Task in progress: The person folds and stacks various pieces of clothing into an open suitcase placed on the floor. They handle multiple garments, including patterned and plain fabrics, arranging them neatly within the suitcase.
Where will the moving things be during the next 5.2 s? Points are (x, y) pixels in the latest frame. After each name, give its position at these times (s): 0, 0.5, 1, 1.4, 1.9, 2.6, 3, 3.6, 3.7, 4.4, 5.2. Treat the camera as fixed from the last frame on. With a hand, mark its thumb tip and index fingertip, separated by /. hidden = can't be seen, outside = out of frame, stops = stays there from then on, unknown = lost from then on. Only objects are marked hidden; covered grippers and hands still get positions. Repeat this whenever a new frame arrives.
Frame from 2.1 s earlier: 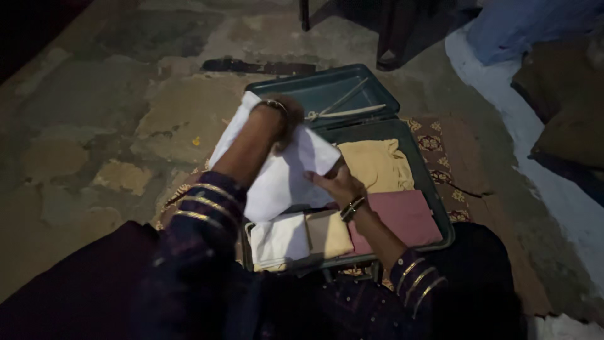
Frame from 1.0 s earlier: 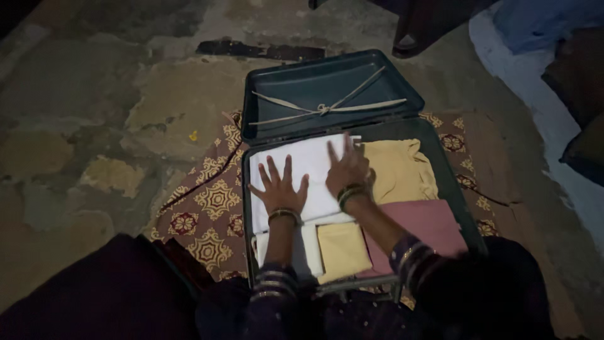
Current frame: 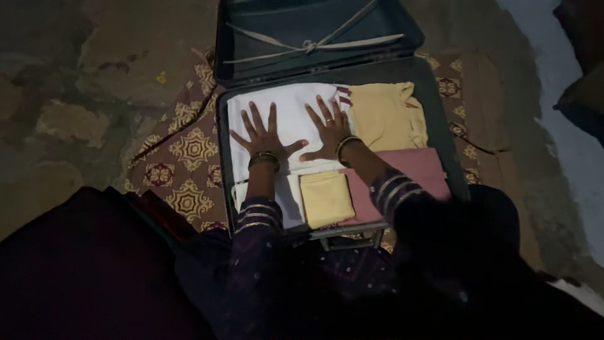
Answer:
white floral cloth: (580, 297) (580, 297) (580, 297) (580, 297) outside (594, 339) (593, 190) (479, 111) (473, 105) (533, 100) (368, 216)
plain cream cloth: hidden hidden outside outside outside outside (571, 285) (509, 160) stops
white cloth with green border: hidden hidden hidden outside outside outside outside (554, 193) stops
left hand: (307, 146)/(272, 106) (330, 129)/(307, 101) (436, 193)/(432, 163) (551, 308)/(571, 283) outside/(555, 295) (593, 330)/(563, 294) (585, 176)/(571, 166) (460, 132)/(450, 102) (458, 145)/(450, 125) (447, 215)/(454, 195) (339, 208)/(345, 200)
right hand: (303, 163)/(307, 108) (323, 159)/(330, 113) (411, 218)/(437, 172) (532, 313)/(578, 290) outside outside (560, 238)/outside (450, 155)/(459, 129) (459, 144)/(479, 133) (557, 100)/(555, 92) (413, 227)/(413, 203)

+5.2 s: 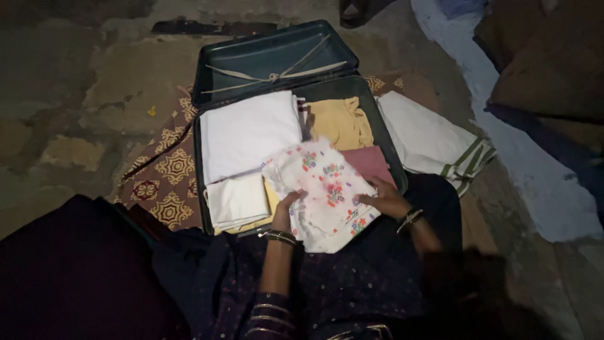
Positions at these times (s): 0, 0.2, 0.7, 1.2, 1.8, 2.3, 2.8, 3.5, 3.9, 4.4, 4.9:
white floral cloth: (321, 194) (322, 197) (322, 174) (323, 186) (346, 178) (352, 180) (352, 181) (348, 151) (356, 178) (353, 180) (350, 177)
left hand: (295, 189)/(303, 186) (296, 195)/(300, 193) (269, 168)/(280, 158) (284, 184)/(298, 177) (320, 190)/(303, 176) (329, 204)/(326, 173) (320, 194)/(320, 171) (311, 139)/(298, 128) (328, 197)/(311, 163) (352, 195)/(358, 172) (347, 196)/(349, 169)
right hand: (357, 196)/(357, 179) (352, 198)/(359, 180) (363, 169)/(365, 144) (361, 179)/(351, 167) (379, 190)/(377, 152) (385, 197)/(379, 154) (381, 196)/(379, 170) (375, 129)/(381, 127) (375, 171)/(389, 153) (373, 197)/(365, 165) (381, 187)/(362, 162)

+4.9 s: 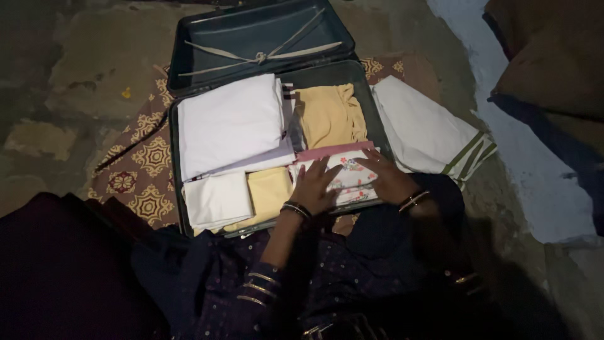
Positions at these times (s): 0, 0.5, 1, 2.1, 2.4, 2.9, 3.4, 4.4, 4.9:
white floral cloth: (340, 176) (339, 177) (338, 181) (333, 180) (333, 184) (332, 181) (289, 193) (284, 193) (284, 194)
left hand: (337, 194)/(339, 165) (336, 205)/(339, 189) (336, 199)/(335, 179) (318, 197)/(321, 182) (262, 191)/(232, 167) (264, 198)/(238, 170) (233, 202)/(231, 168) (235, 202)/(218, 185) (238, 204)/(214, 186)
right hand: (372, 184)/(353, 157) (378, 190)/(363, 182) (370, 198)/(363, 185) (354, 191)/(347, 179) (324, 192)/(316, 167) (322, 190)/(330, 158) (275, 186)/(279, 168) (276, 228)/(253, 226) (274, 225)/(251, 228)

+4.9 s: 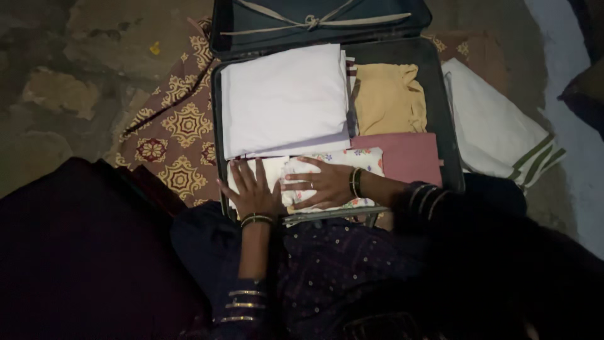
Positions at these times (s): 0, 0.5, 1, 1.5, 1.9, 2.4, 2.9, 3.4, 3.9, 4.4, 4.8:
white floral cloth: (330, 179) (342, 187) (345, 189) (349, 198) (343, 193) stops
plain cream cloth: (492, 121) (492, 121) (492, 121) (492, 121) (492, 121) (485, 126) (501, 93) (521, 75) (348, 159) (342, 152) (336, 150)
white cloth with green border: (538, 161) (538, 161) (538, 161) (538, 161) (538, 161) (533, 172) (507, 183) (453, 220) (334, 247) (337, 253) (339, 248)
left hand: (279, 182)/(255, 160) (284, 182)/(256, 157) (290, 178)/(255, 156) (368, 176)/(361, 145) (377, 186)/(382, 152) (377, 183)/(376, 147) (376, 182)/(376, 147) (355, 163)/(353, 145) (297, 153)/(289, 134) (292, 185)/(267, 157) (307, 177)/(283, 148)
right hand: (316, 211)/(294, 211) (310, 209)/(289, 200) (303, 202)/(291, 192) (361, 202)/(360, 174) (477, 169)/(479, 151) (429, 167)/(449, 135) (503, 129)/(522, 114) outside/(571, 90) (382, 168)/(387, 141) (378, 169)/(401, 129) (372, 161)/(393, 134)

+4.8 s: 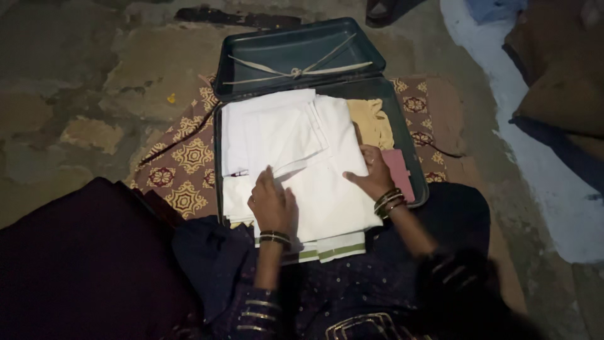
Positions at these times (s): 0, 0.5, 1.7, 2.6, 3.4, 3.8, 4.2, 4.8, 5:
plain cream cloth: (313, 168) (320, 176) (417, 176) (370, 204) (365, 206) (371, 221) (368, 222) (365, 187) (362, 178)
white cloth with green border: (321, 250) (258, 180) (159, 252) (181, 245) stops
left hand: (289, 190)/(267, 166) (271, 185)/(248, 184) (99, 257)/(78, 249) (362, 228)/(333, 186) (335, 237)/(355, 226) (322, 234)/(330, 225) (320, 232)/(324, 197) (332, 211)/(335, 194) (331, 181)/(326, 191)
right hand: (344, 175)/(360, 152) (354, 178)/(346, 155) (436, 155)/(429, 131) (389, 203)/(407, 176) (404, 228)/(378, 218) (413, 238)/(385, 222) (410, 255)/(380, 231) (409, 194)/(406, 196) (399, 178)/(392, 174)

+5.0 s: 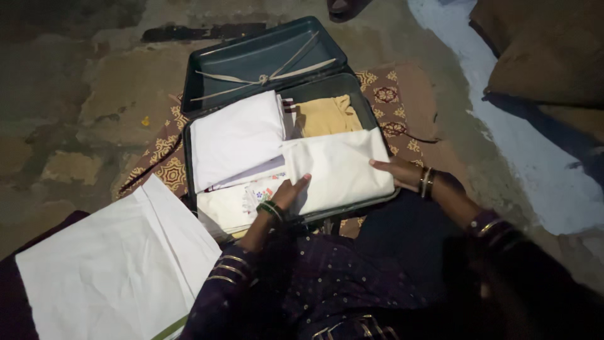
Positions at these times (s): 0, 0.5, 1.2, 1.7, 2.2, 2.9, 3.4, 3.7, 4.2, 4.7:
white floral cloth: (261, 197) (261, 197) (261, 197) (261, 197) (288, 193) (280, 206) (229, 195) (207, 202) (228, 151) (217, 155)
plain cream cloth: (338, 170) (331, 172) (332, 178) (353, 140) (352, 130) (331, 152) (334, 175) (341, 164) (347, 162) (343, 168)
left hand: (308, 177)/(306, 187) (309, 170)/(296, 167) (317, 173)/(295, 156) (314, 147)/(311, 120) (300, 162)/(296, 146) (270, 194)/(270, 188) (231, 174)/(231, 167) (182, 168)/(184, 160) (211, 129)/(190, 136) (200, 145)/(176, 149)
right hand: (375, 165)/(369, 162) (365, 163)/(376, 135) (339, 170)/(331, 144) (372, 146)/(357, 120) (362, 131)/(359, 113) (338, 137)/(335, 137) (337, 157)/(332, 154) (343, 147)/(337, 147) (350, 144)/(348, 146) (349, 153)/(343, 150)

